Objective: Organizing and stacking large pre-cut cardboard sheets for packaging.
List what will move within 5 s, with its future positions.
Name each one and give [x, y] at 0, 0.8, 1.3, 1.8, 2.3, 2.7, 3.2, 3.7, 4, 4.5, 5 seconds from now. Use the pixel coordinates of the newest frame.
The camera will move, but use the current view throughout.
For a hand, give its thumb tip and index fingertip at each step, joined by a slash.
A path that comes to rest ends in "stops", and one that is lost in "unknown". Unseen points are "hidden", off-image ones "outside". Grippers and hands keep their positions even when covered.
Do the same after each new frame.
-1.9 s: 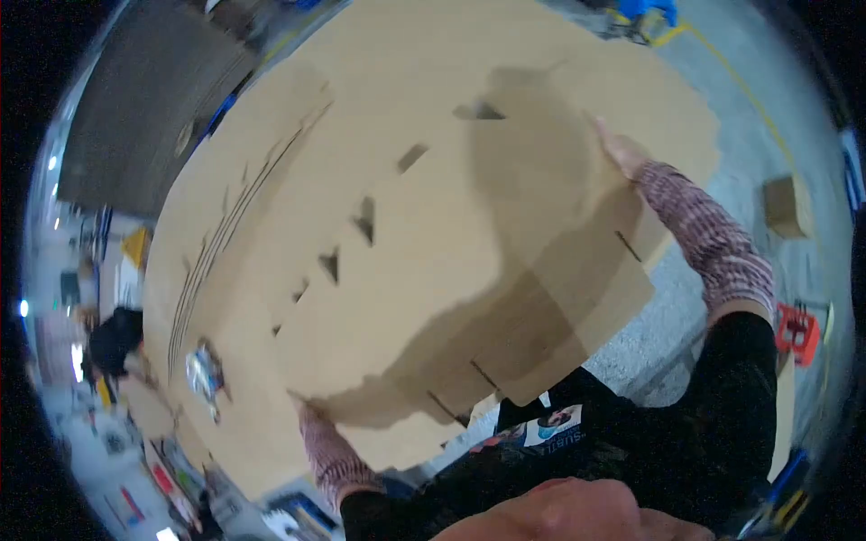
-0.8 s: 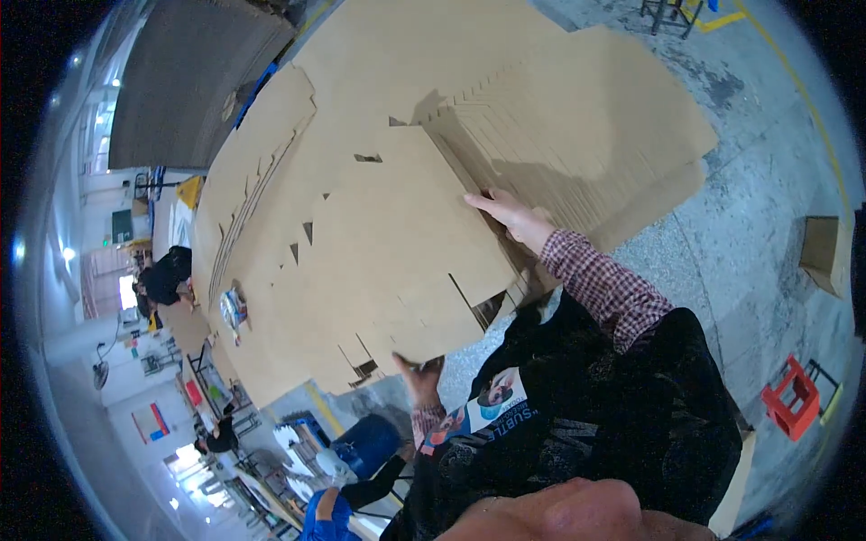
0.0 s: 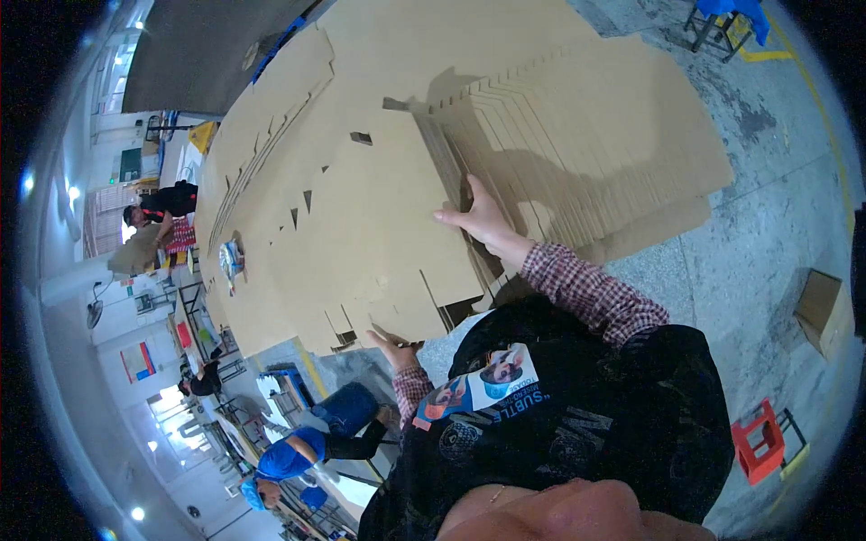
left hand: [367, 330]/[383, 315] [384, 331]/[397, 310] [387, 333]/[401, 310] [385, 328]/[404, 306] [387, 331]/[403, 307] [387, 332]/[405, 309] [386, 332]/[401, 310] [387, 331]/[405, 310] [390, 329]/[409, 311] [389, 327]/[408, 305] [384, 333]/[400, 305]
right hand: [440, 216]/[472, 178] [471, 206]/[492, 178] [470, 205]/[487, 174] unknown

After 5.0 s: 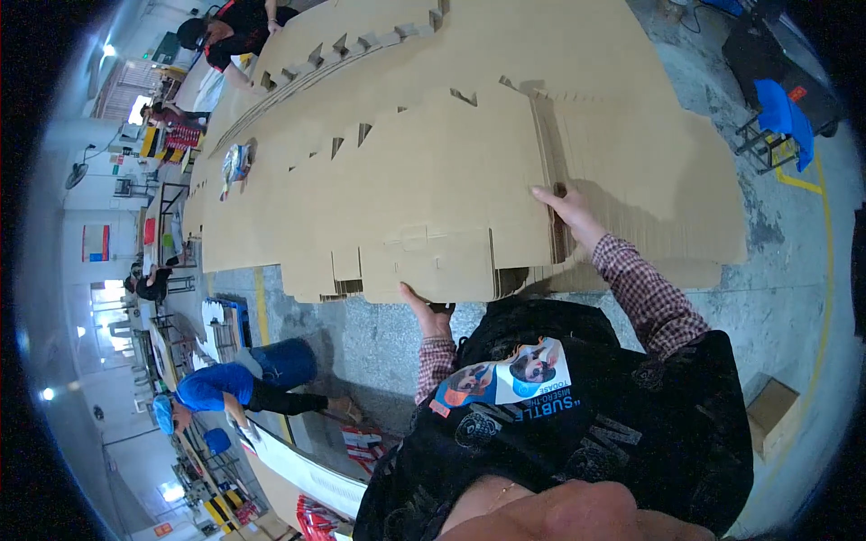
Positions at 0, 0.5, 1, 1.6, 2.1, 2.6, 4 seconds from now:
stack of die-cut brown cardboard sheets: [422, 192] [423, 195] [413, 194] [401, 194] [401, 203] [396, 198] [375, 194]
left hand: [397, 287]/[418, 267] [402, 292]/[418, 274] [405, 300]/[423, 299] [490, 241]/[486, 196] [494, 247]/[486, 198] [456, 243]/[454, 198] [363, 284]/[389, 279]
right hand: [538, 192]/[547, 192] [543, 203]/[557, 195] [550, 199]/[549, 191] [572, 181]/[569, 187] [558, 174]/[570, 179] [548, 181]/[565, 180] [538, 188]/[554, 180]

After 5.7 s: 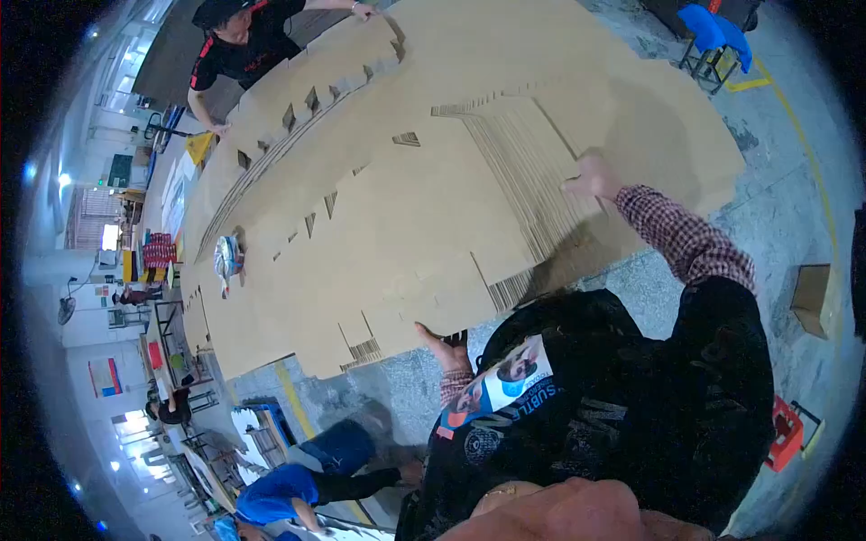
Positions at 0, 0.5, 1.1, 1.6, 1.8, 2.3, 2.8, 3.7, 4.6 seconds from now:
right hand: [569, 187]/[580, 177] [553, 188]/[569, 188] [551, 193]/[566, 174] [545, 191]/[556, 186] [543, 201]/[553, 181] [559, 191]/[568, 185] [550, 184]/[561, 178] [539, 191]/[548, 172] [535, 188]/[553, 184]

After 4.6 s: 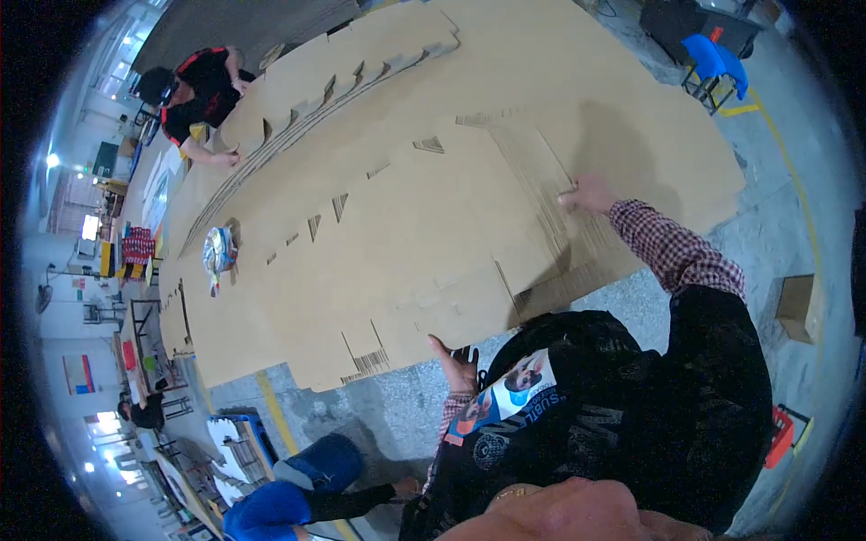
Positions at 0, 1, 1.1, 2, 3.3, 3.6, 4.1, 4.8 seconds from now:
stack of die-cut brown cardboard sheets: [417, 241] [417, 239] [415, 239] [416, 241] [403, 246] stops
left hand: [430, 340]/[450, 334] [410, 341]/[426, 330] [409, 341]/[424, 331] [416, 341]/[426, 333] [404, 348]/[425, 339] [406, 347]/[425, 338] [400, 349]/[423, 342] [415, 343]/[431, 332]
right hand: [567, 198]/[583, 196] [570, 209]/[575, 214] [568, 209]/[576, 211] [555, 201]/[567, 203] [556, 199]/[570, 202] [569, 204]/[579, 212] [567, 203]/[576, 206] [534, 218]/[552, 221]

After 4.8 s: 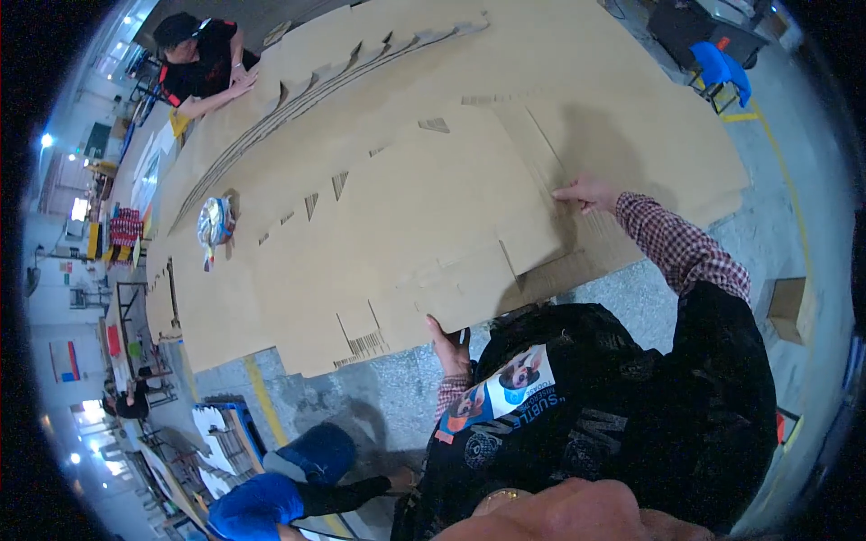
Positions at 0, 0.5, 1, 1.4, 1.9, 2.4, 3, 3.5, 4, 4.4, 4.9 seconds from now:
stack of die-cut brown cardboard sheets: [419, 216] [418, 216] [413, 223] [414, 222] [413, 222] [409, 226] [414, 225] [406, 227] [399, 230] stops
left hand: [427, 322]/[441, 313] [425, 321]/[443, 314] [420, 324]/[436, 318] [416, 325]/[431, 319] [409, 328]/[424, 322] [404, 331]/[415, 326] [410, 331]/[419, 325] [415, 329]/[430, 327] [403, 328]/[417, 327] [397, 331]/[409, 327] [392, 329]/[404, 326]

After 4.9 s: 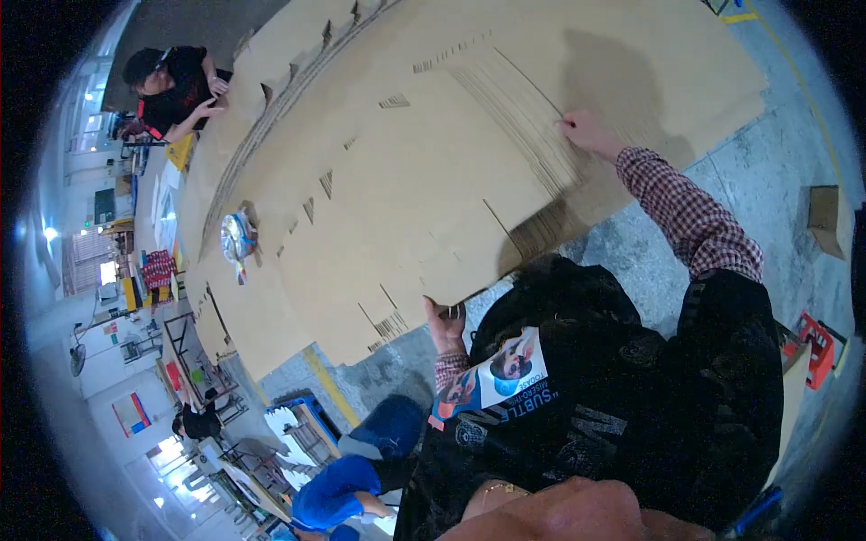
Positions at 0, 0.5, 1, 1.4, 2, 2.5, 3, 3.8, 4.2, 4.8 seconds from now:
stack of die-cut brown cardboard sheets: [403, 200] [403, 196] [403, 200] [402, 202] [399, 208] [393, 212] [400, 203] [391, 205] [386, 214] [390, 214]
right hand: [557, 126]/[570, 131] [556, 116]/[559, 127] [561, 128]/[576, 139] [564, 138]/[571, 133] [555, 128]/[566, 136] [553, 136]/[564, 133] [538, 130]/[549, 136] [546, 139]/[561, 144] [524, 128]/[532, 135] [539, 143]/[547, 147]

